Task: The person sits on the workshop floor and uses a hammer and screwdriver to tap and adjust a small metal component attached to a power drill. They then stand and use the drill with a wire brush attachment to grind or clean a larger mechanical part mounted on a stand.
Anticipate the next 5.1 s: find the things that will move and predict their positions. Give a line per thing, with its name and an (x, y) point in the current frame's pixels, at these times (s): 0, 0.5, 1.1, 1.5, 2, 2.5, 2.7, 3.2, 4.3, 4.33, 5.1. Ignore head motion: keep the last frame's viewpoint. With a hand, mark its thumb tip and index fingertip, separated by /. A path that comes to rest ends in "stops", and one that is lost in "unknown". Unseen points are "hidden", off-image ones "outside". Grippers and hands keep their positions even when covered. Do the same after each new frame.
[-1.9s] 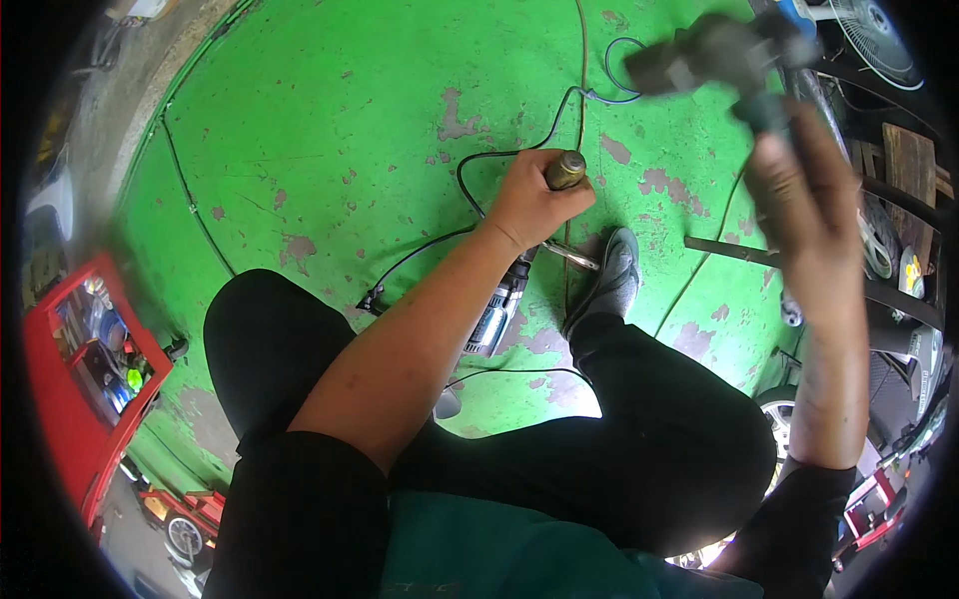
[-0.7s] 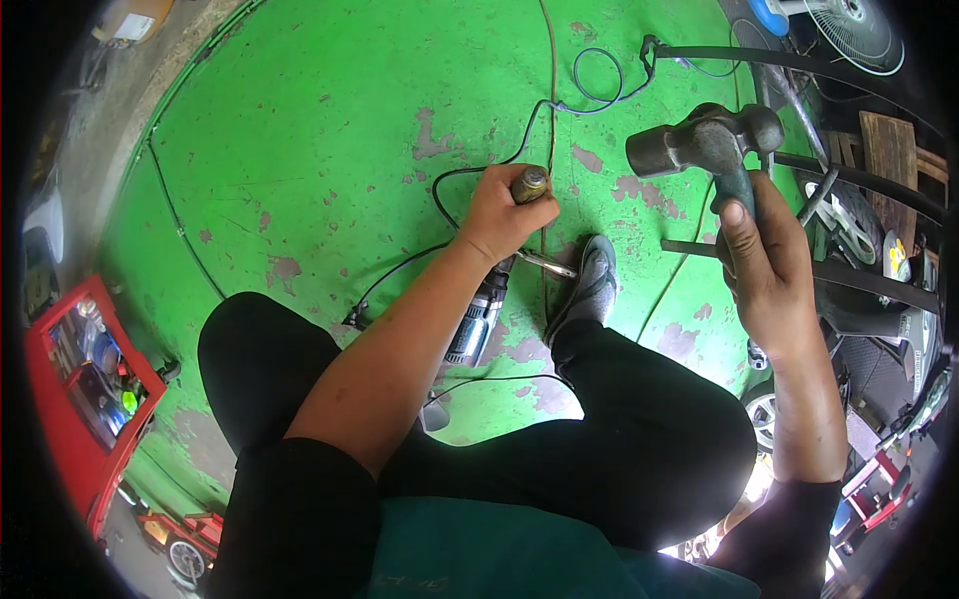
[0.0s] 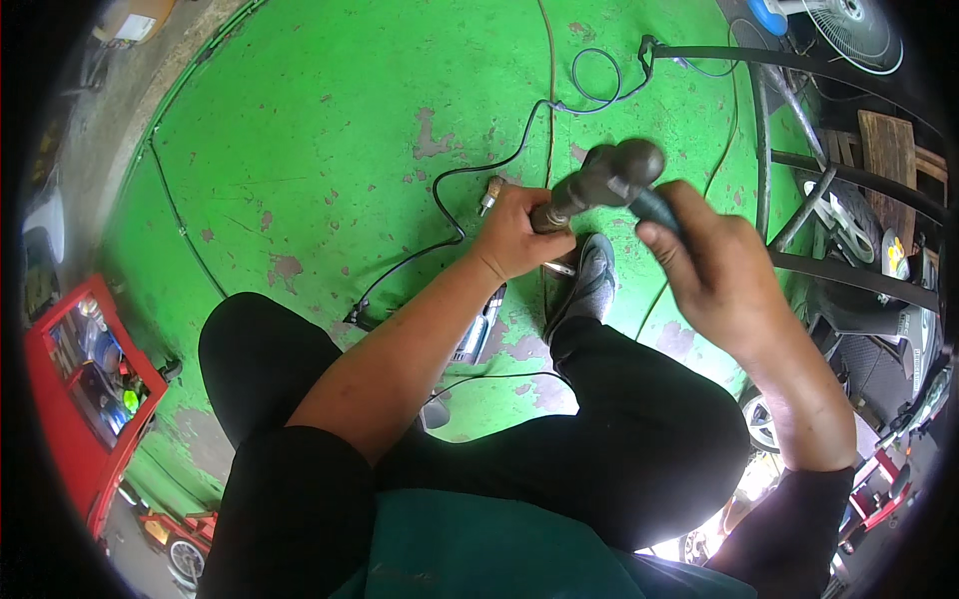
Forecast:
ball-peen hammer: (644, 202) (750, 137) (697, 229) (695, 223) (641, 202) (625, 249) (699, 193) (712, 220) (641, 219) (641, 219) (873, 271)
screwdriver: (542, 220) (513, 204) (532, 207) (535, 208) (540, 222) (540, 234) (504, 196) (528, 195) (544, 213) (546, 213) (536, 203)
left hand: (567, 238)/(554, 231) (535, 215)/(530, 219) (558, 222)/(546, 224) (559, 224)/(547, 225) (559, 237)/(549, 233) (556, 241)/(549, 229) (527, 217)/(519, 217) (553, 214)/(541, 215) (572, 230)/(558, 221) (571, 230)/(557, 222) (553, 219)/(547, 220)
right hand: (648, 231)/(672, 220) (723, 164)/(730, 171) (688, 246)/(694, 239) (684, 240)/(690, 232) (644, 233)/(665, 217) (675, 236)/(682, 200) (687, 216)/(700, 218) (702, 232)/(706, 231) (642, 241)/(665, 232) (643, 241)/(665, 234) (859, 164)/(834, 162)

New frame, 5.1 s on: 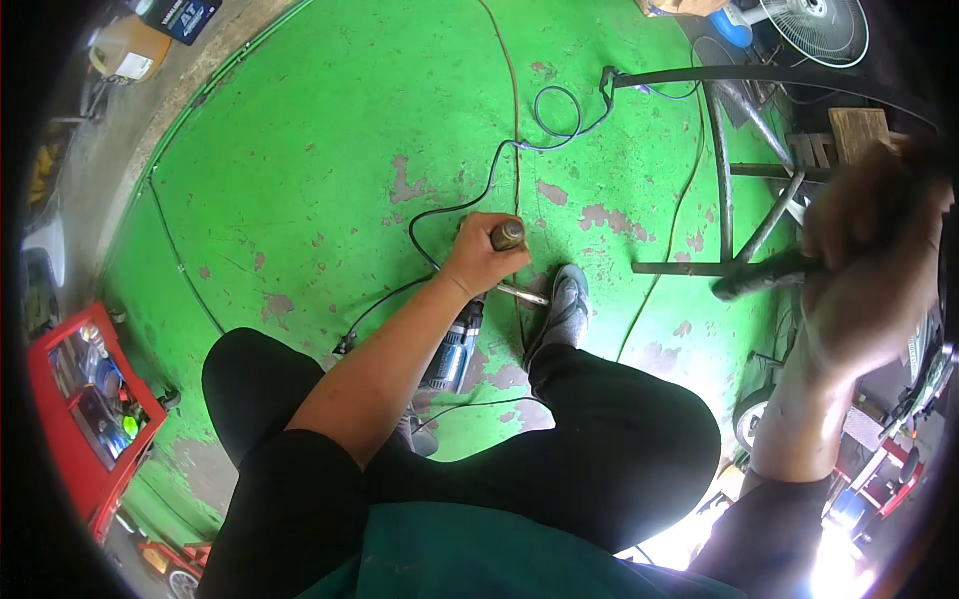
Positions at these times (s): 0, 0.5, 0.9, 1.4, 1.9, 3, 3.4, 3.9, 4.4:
ball-peen hammer: (802, 265) (667, 199) (626, 272) (606, 251) stops
screwdriver: (506, 237) (487, 222) (426, 203) (336, 250) (359, 244) stops
locking pliers: (521, 294) (521, 294) (521, 294) (523, 288) (535, 273) (530, 272) (519, 262) (528, 270) (535, 262)
teal power drill with wire brush: (456, 349) (456, 349) (456, 349) (456, 349) (468, 317) (446, 347) stops
left hand: (523, 250)/(517, 251) (503, 229)/(500, 234) (444, 155)/(438, 164) (337, 195)/(317, 191) (484, 335)/(438, 295) (526, 272)/(500, 258) (505, 271)/(487, 263) (520, 296)/(504, 291) (521, 303)/(504, 297)
right hand: (774, 163)/(760, 167) (653, 199)/(663, 215) (605, 235)/(608, 249) (521, 310)/(531, 286) (539, 278)/(542, 271) (512, 285)/(520, 263) (501, 287)/(511, 270) (509, 310)/(512, 290) (516, 315)/(521, 299)

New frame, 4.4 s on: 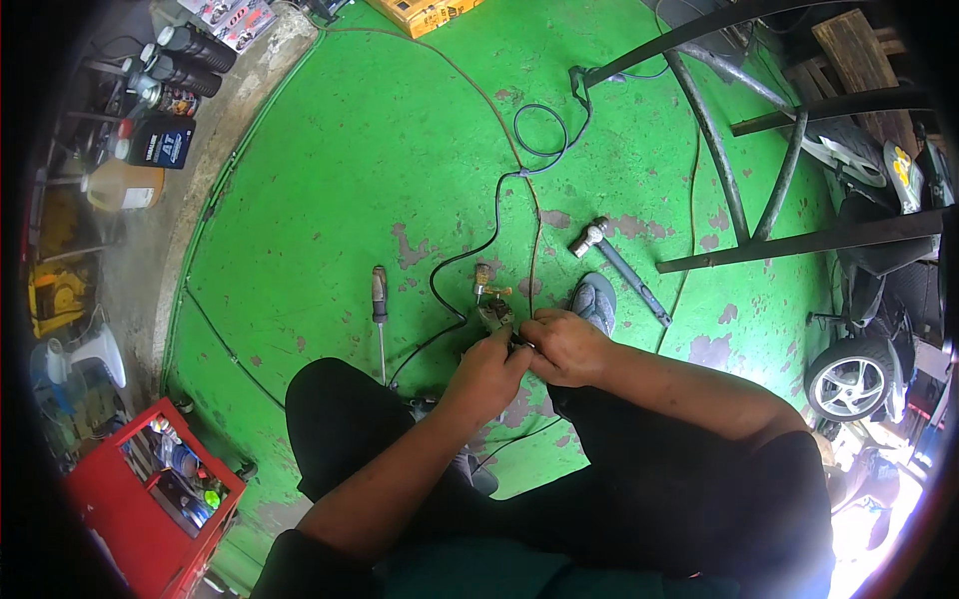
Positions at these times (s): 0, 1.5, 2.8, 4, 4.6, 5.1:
screwdriver: (379, 317) (373, 323) (639, 395) (619, 412) (683, 340) (658, 335)
locking pliers: (505, 323) hidden (538, 332) hidden (509, 331) (467, 312)
left hand: (526, 348)/(514, 342) (532, 342)/(523, 321) (522, 329)/(538, 314) (567, 361)/(575, 351) (489, 326)/(495, 307) (431, 312)/(427, 309)
right hand: (529, 357)/(533, 340) (401, 292)/(383, 288) (659, 400)/(659, 378) (619, 418)/(631, 404) (672, 340)/(691, 330) (652, 350)/(662, 327)

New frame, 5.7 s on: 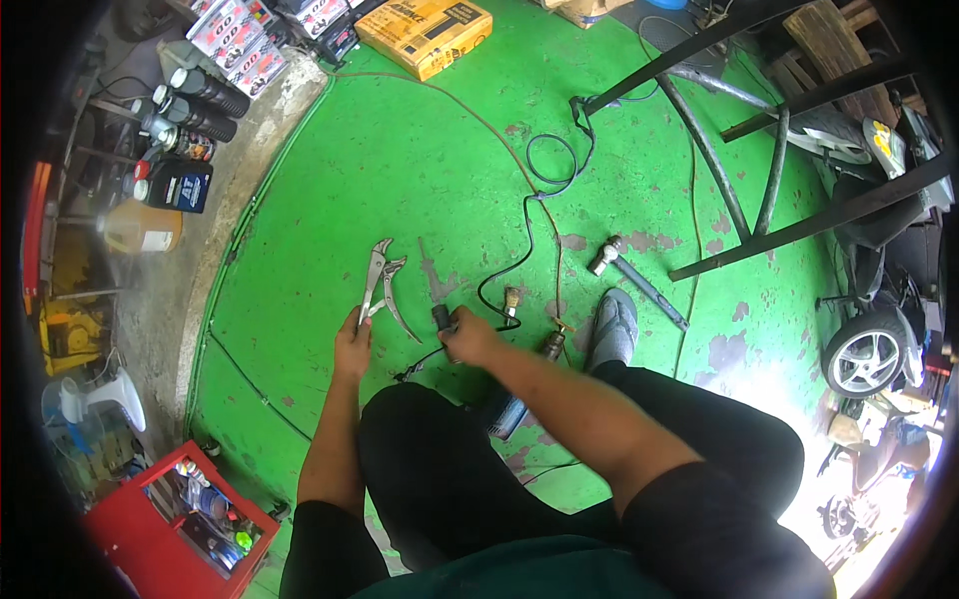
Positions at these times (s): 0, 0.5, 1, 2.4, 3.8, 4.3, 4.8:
screwdriver: (439, 307) (462, 290) (462, 290) hidden hidden hidden hidden
teal power drill with wire brush: (512, 407) (521, 385) (521, 415) hidden hidden hidden hidden
left hand: (367, 320)/(363, 310) (388, 345)/(376, 325) (317, 442)/(300, 422) unknown
right hand: (442, 330)/(457, 318) (507, 377)/(556, 388) (504, 401)/(550, 390) unknown

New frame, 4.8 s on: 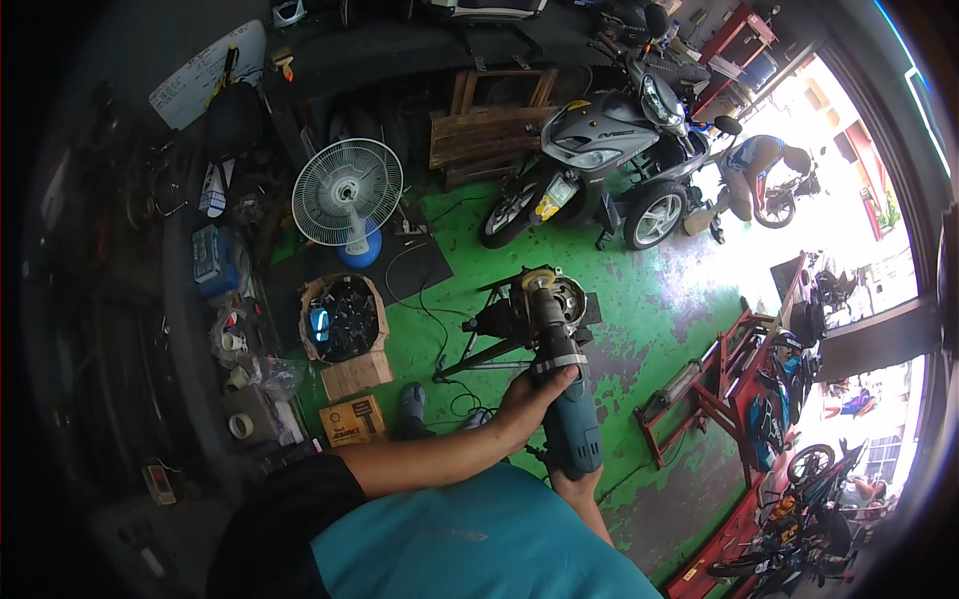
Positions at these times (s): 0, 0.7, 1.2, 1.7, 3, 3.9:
teal power drill with wire brush: (563, 383) (555, 385) (557, 385) (546, 384) (575, 410) (573, 392)
left hand: (571, 367)/(574, 371) (566, 369)/(568, 371) (570, 368)/(571, 369) (555, 373)/(560, 373) (578, 404)/(589, 390) (568, 374)/(586, 377)
right hand: (549, 454)/(560, 434) (529, 455)/(545, 434) (535, 456)/(543, 436) (524, 459)/(539, 443) (559, 487)/(570, 463) (562, 477)/(570, 456)

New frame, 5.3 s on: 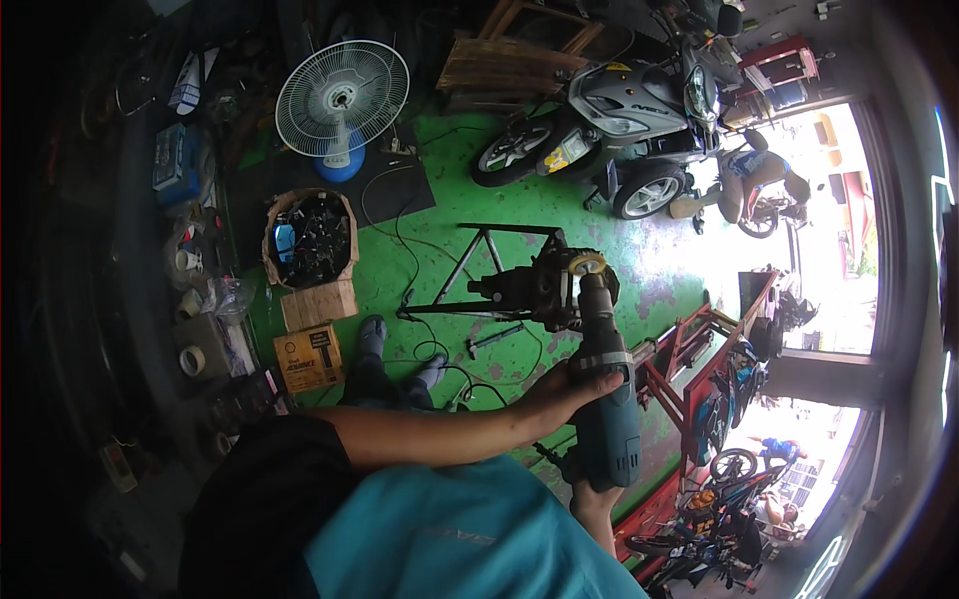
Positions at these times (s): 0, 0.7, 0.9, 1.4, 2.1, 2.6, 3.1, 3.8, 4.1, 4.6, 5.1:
teal power drill with wire brush: (605, 382) (600, 396) (594, 410) (610, 403) (613, 359) (596, 361) (605, 368) (598, 369) (599, 368) (597, 385) (600, 412)
left hand: (619, 376)/(620, 366) (609, 395)/(614, 388) (608, 409)/(612, 396) (629, 412)/(626, 385) (629, 359)/(619, 342) (618, 362)/(603, 338) (624, 368)/(615, 344) (620, 369)/(614, 347) (622, 372)/(614, 343) (621, 388)/(617, 364) (617, 418)/(610, 387)
right hand: (570, 461)/(589, 434) (575, 476)/(583, 454) (572, 486)/(577, 466) (561, 474)/(578, 452) (599, 435)/(604, 409) (583, 438)/(589, 412) (584, 441)/(592, 421) (574, 441)/(584, 422) (577, 445)/(584, 424) (568, 462)/(580, 434) (575, 478)/(582, 459)

